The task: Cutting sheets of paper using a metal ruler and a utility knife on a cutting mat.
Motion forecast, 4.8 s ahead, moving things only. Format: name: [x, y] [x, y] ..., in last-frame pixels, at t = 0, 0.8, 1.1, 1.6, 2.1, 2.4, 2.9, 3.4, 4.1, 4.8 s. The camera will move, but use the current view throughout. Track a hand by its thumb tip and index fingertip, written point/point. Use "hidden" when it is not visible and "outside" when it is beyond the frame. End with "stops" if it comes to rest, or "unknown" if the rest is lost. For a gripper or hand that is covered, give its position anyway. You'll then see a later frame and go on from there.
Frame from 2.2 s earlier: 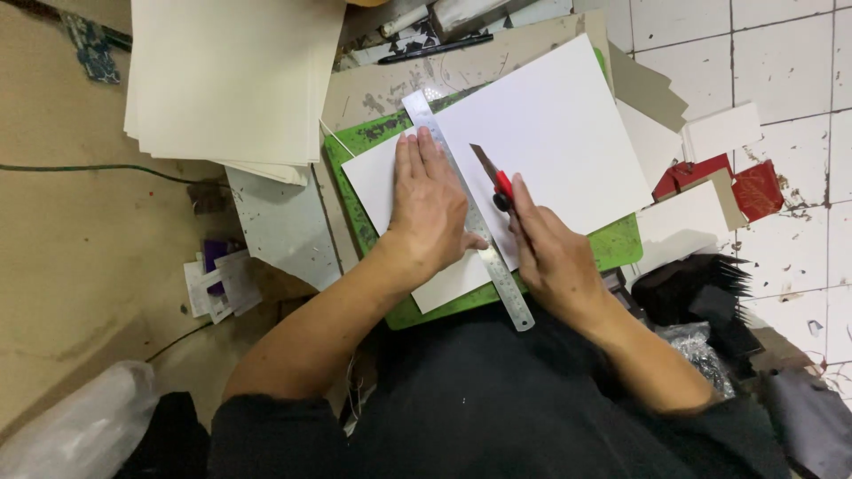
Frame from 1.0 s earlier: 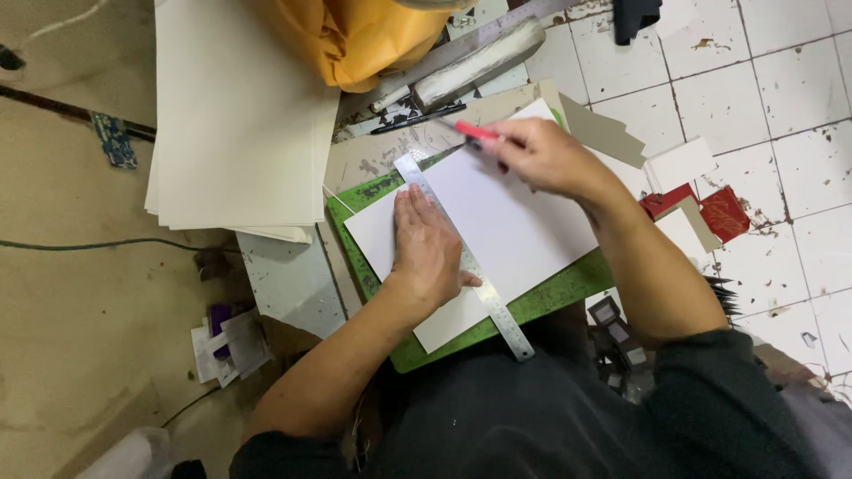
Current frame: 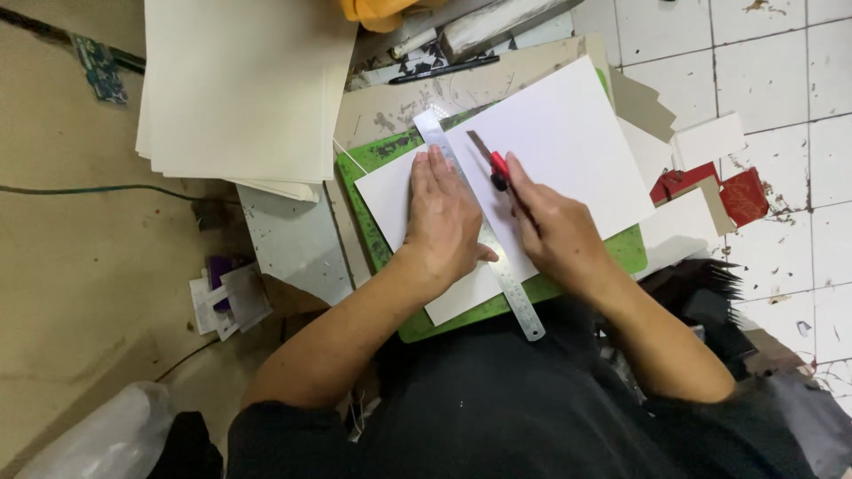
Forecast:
red utility knife: [501, 169] [469, 169] [532, 291] [547, 314] [531, 314] [579, 295] [743, 219] [662, 200] [631, 201] [639, 196]
metal ruler: [479, 226] [476, 221] [477, 216] [478, 222] [475, 218] [495, 209] [595, 213] [553, 255] [541, 254] [536, 259]
left hand: [493, 261]/[450, 169] [496, 262]/[453, 168] [497, 258]/[452, 160] [498, 257]/[452, 161] [495, 263]/[449, 167] [482, 262]/[444, 156] [447, 231]/[419, 180] [417, 346]/[406, 316] [422, 344]/[410, 310] [418, 340]/[407, 308]
right hand: [517, 201]/[509, 154] [492, 223]/[470, 165] [559, 349]/[543, 295] [583, 376]/[555, 313] [520, 332]/[530, 292] [576, 317]/[568, 278] [721, 238]/[716, 225] [670, 215]/[646, 212] [668, 205]/[652, 213] [652, 208]/[636, 215]

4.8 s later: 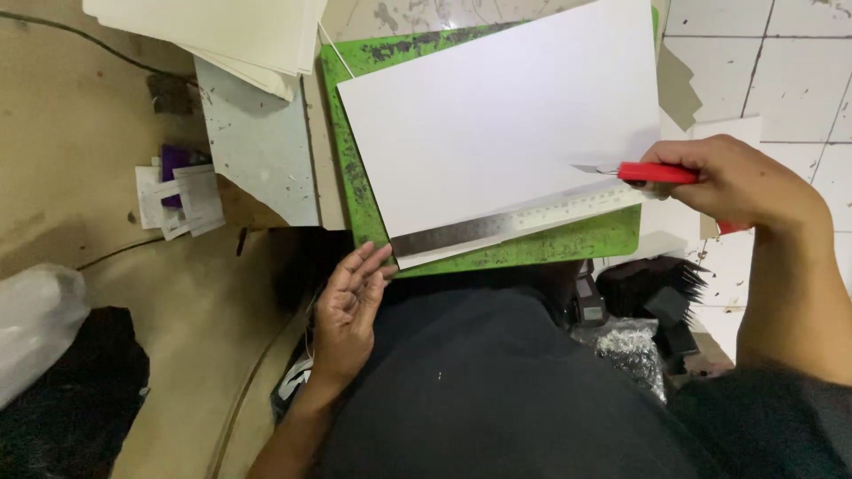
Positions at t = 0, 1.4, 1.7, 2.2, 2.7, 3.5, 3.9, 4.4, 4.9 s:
red utility knife: [652, 173] [642, 9] [634, 10] [628, 7] [721, 51] [586, 270] [552, 296] [495, 299] [478, 290]
metal ruler: [523, 220] [492, 75] [496, 70] [491, 64] [550, 29] [560, 152] [541, 159] [492, 160] [468, 157]
left hand: [378, 279]/[374, 243] [343, 150]/[328, 113] [342, 147]/[326, 110] [343, 145]/[325, 108] [372, 152]/[336, 98] [455, 174]/[446, 92] [453, 176]/[433, 73] [458, 179]/[426, 66] [457, 181]/[427, 68]
right hand: [661, 190]/[643, 194] [652, 32]/[630, 26] [640, 34]/[640, 41] [632, 32]/[638, 36] [683, 76]/[693, 81] [562, 283]/[600, 231] [540, 301]/[567, 254] [491, 301]/[514, 255] [489, 290]/[500, 252]

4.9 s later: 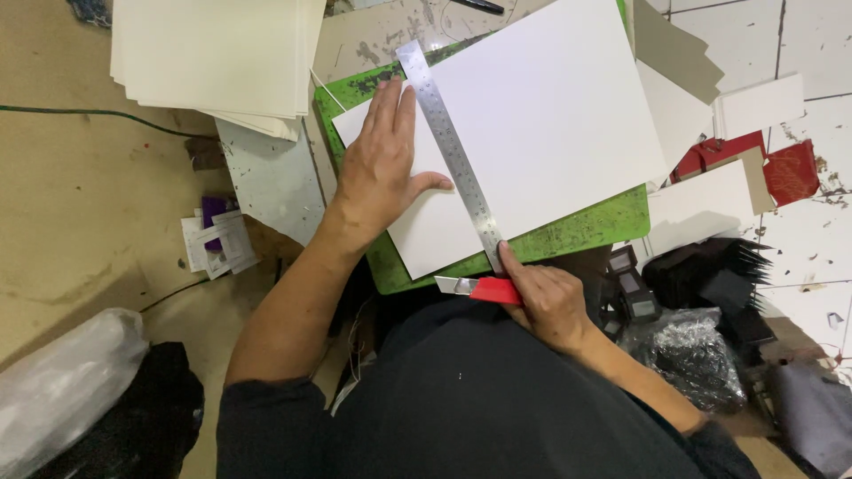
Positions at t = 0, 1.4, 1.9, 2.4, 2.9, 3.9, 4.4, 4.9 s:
red utility knife: [490, 289] [501, 285] [537, 263] [505, 294] stops
left hand: [454, 187]/[408, 89] [363, 184]/[329, 152] [410, 165]/[383, 125] [453, 143]/[426, 93] [453, 144]/[423, 89] [480, 196]/[424, 90] [481, 204]/[425, 90] [481, 204]/[426, 89]
right hand: [503, 288]/[505, 249] [508, 289]/[504, 246] [533, 272]/[535, 237] [505, 296]/[507, 256] [504, 297]/[512, 253] stops

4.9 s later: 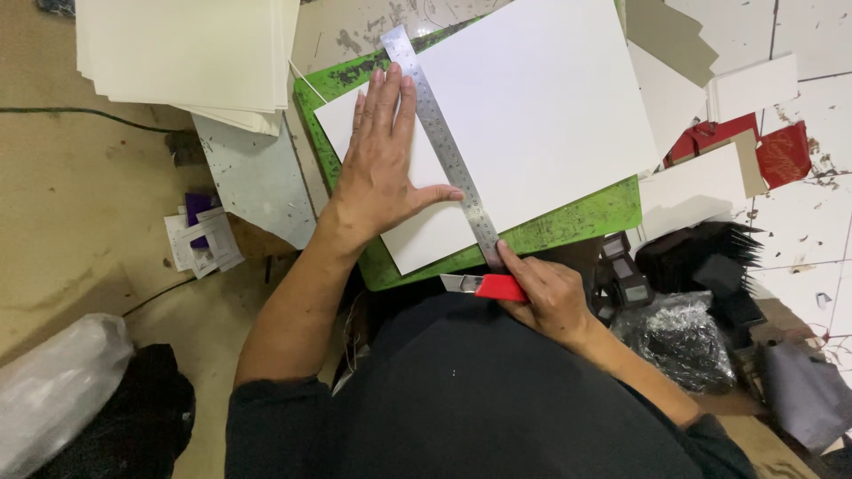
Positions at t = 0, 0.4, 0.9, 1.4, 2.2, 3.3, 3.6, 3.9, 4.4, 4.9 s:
red utility knife: [495, 286] [491, 289] [493, 287] [493, 286] [494, 288] [443, 95] [436, 84] [433, 85] [506, 237] [536, 204]
left hand: [468, 197]/[407, 79] [468, 196]/[408, 80] [469, 197]/[408, 80] [468, 196]/[407, 78] [467, 198]/[407, 79] [461, 211]/[418, 95] [463, 209]/[418, 93] [465, 209]/[418, 95] [472, 197]/[424, 90] [472, 199]/[425, 87]
right hand: [496, 293]/[503, 246] [492, 295]/[499, 247] [494, 297]/[501, 245] [495, 295]/[501, 247] [497, 292]/[502, 247] [466, 148]/[453, 84] [461, 139]/[449, 76] [460, 144]/[441, 83] [530, 300]/[516, 241] [545, 265]/[549, 202]

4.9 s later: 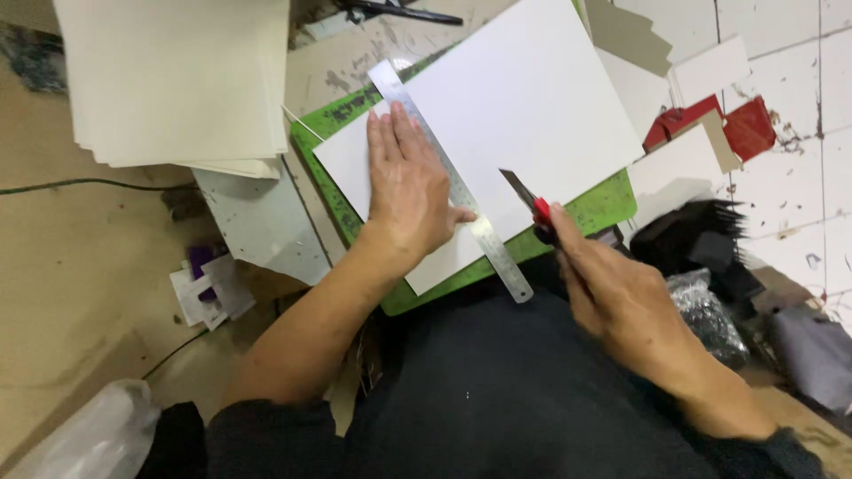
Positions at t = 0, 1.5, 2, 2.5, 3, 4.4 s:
red utility knife: [542, 212] [532, 268] [427, 107] [470, 179] [529, 271] [425, 114]
right hand: [559, 267]/[556, 209] [585, 332]/[540, 267] [461, 156]/[433, 101] [491, 241]/[477, 179] [575, 337]/[537, 270] [459, 163]/[435, 108]

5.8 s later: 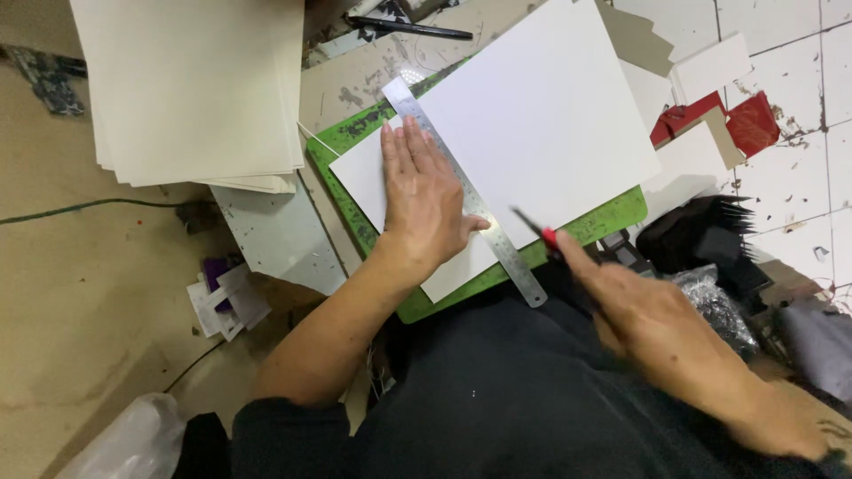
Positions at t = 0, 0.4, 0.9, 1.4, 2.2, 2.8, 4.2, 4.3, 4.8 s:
red utility knife: [549, 237] [439, 120] [520, 244] [543, 214] [523, 252] [478, 151] [436, 115] [429, 115] [522, 253]
right hand: [620, 317]/[563, 240] [476, 170]/[448, 116] [557, 308]/[528, 244] [572, 276]/[559, 208] [563, 311]/[532, 252] [498, 215]/[488, 145] [475, 169]/[442, 112] [474, 169]/[435, 112] [568, 319]/[531, 253]

